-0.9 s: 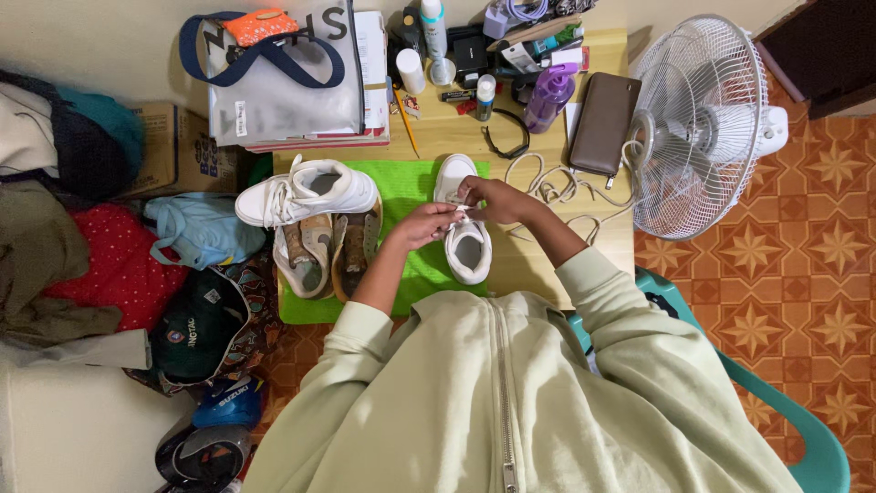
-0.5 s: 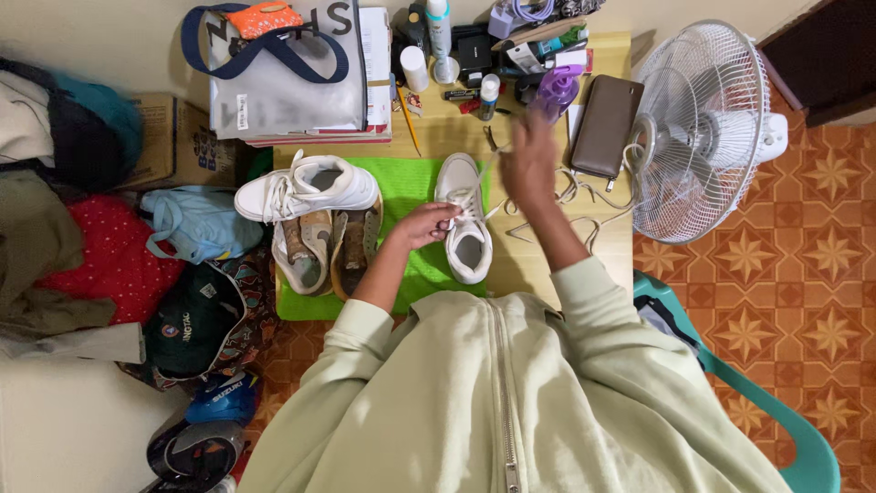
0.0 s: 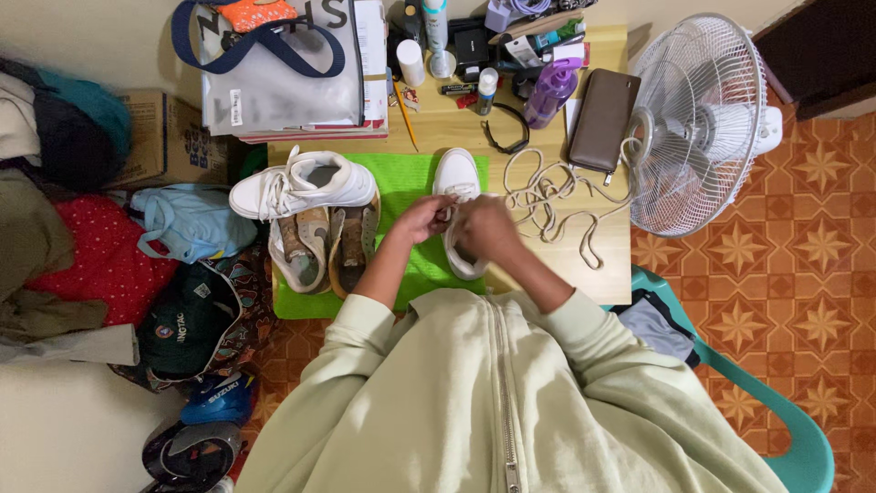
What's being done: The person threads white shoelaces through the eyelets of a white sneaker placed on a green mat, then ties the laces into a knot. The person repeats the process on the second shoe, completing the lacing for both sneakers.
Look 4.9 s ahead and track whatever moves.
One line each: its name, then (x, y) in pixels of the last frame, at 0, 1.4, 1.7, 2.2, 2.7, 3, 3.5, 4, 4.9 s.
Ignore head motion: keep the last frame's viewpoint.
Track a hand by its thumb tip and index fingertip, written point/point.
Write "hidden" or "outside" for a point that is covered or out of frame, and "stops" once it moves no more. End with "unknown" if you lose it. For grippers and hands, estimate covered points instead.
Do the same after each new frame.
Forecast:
white shoelace: (456, 201) (452, 208) (451, 205) (447, 207) (446, 211) (448, 219) (455, 206) (463, 210) (468, 208)
left hand: (451, 197)/(451, 204) (452, 199)/(454, 200) (448, 195)/(453, 196) (449, 191)/(447, 198) (448, 194)/(447, 200) (449, 198)/(445, 206) (452, 204)/(454, 205) (442, 217)/(441, 213) (429, 214)/(429, 211)
right hand: (461, 235)/(463, 233) (455, 219)/(462, 208) (456, 211)/(455, 202) (448, 219)/(456, 208) (447, 223)/(450, 214) (433, 323)/(424, 309) (466, 204)/(467, 201) (499, 211)/(499, 202) (502, 204)/(508, 198)

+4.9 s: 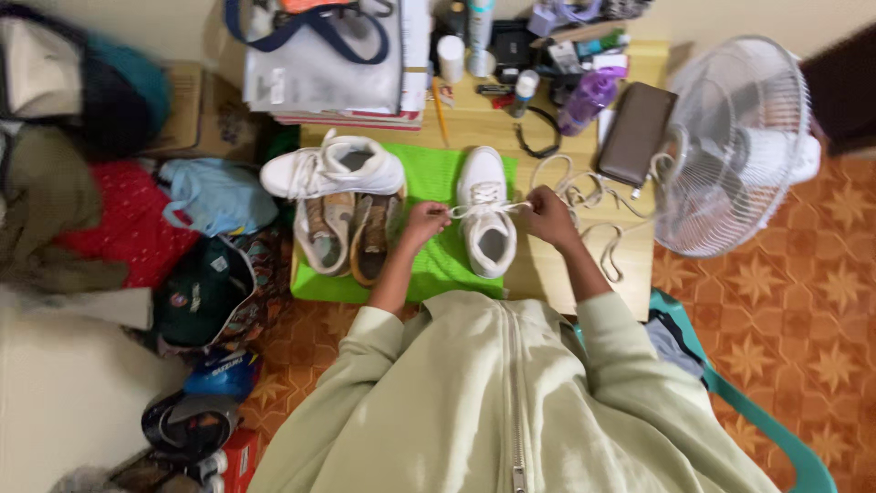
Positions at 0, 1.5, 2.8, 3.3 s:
white sneaker: (486, 212) hidden (441, 216) (438, 219)
white sneaker: (333, 168) (498, 160) (492, 204) (492, 205)
white shoelace: (487, 208) hidden (439, 214) (439, 214)
left hand: (447, 210)/(448, 207) (477, 265)/(488, 256) (440, 267)/(426, 260) (449, 281)/(442, 252)
right hand: (522, 207)/(528, 201) (532, 212)/(530, 200) (489, 197)/(500, 191) (533, 204)/(537, 192)

